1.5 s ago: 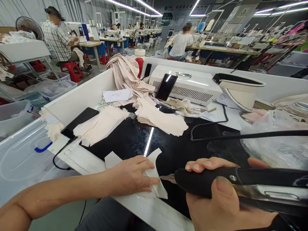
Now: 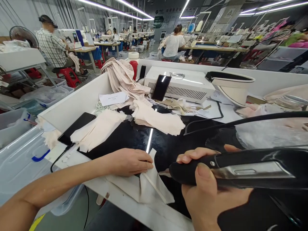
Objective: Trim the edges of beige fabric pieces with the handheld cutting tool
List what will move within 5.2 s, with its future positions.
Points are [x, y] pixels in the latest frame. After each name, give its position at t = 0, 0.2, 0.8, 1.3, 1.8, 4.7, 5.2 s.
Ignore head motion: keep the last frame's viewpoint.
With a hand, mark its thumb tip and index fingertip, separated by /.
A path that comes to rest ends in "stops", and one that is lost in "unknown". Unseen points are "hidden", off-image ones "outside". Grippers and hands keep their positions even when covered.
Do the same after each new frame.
black handheld cutting tool: [243, 169] [234, 170] [227, 162] [226, 158] [225, 154] [269, 149] hidden
beige fabric piece: [147, 184] [147, 184] [149, 185] [150, 185] [150, 185] [136, 162] [153, 122]
left hand: [144, 168]/[150, 169] [146, 171]/[151, 171] [149, 172]/[154, 171] [149, 174]/[155, 172] [149, 174]/[155, 171] [145, 147]/[134, 148] [151, 106]/[139, 114]
right hand: [191, 150]/[219, 145] [193, 151]/[221, 146] [195, 143]/[225, 139] [191, 140]/[223, 138] [186, 136]/[217, 135] [136, 159]/[142, 159] unknown

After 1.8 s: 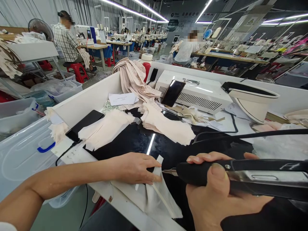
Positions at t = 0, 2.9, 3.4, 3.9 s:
beige fabric piece: [152, 194] [141, 168] [162, 128] [162, 124]
left hand: [152, 182]/[159, 180] [154, 155]/[140, 153] [163, 111]/[148, 118] unknown
right hand: [206, 152]/[242, 155] [144, 165]/[147, 165] unknown

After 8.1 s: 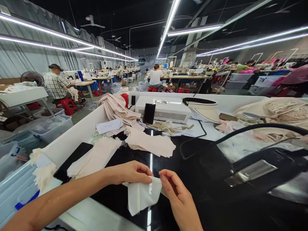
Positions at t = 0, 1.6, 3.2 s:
beige fabric piece: [143, 193] [142, 197] [140, 171]
left hand: [156, 185]/[150, 182] [153, 186]/[146, 187] [138, 167]/[130, 161]
right hand: [161, 173]/[156, 176] [151, 186]/[150, 186] [145, 171]/[156, 182]

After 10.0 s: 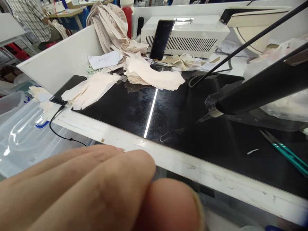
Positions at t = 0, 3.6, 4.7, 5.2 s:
beige fabric piece: hidden [134, 144] [134, 144] [156, 138]

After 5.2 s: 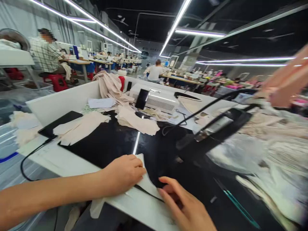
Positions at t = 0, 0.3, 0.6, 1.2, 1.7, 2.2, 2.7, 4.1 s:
black handheld cutting tool: [216, 136] [216, 136] [203, 130] [182, 124] [182, 124] [181, 123] [178, 123] [177, 126]
beige fabric piece: [137, 182] [138, 191] [139, 194] [143, 200] [140, 200] [139, 199] [139, 200] [140, 201]
left hand: [139, 174]/[139, 177] [136, 179]/[137, 185] [139, 181]/[140, 189] [146, 177]/[146, 179] [143, 177]/[144, 180] [142, 174]/[144, 177] stops

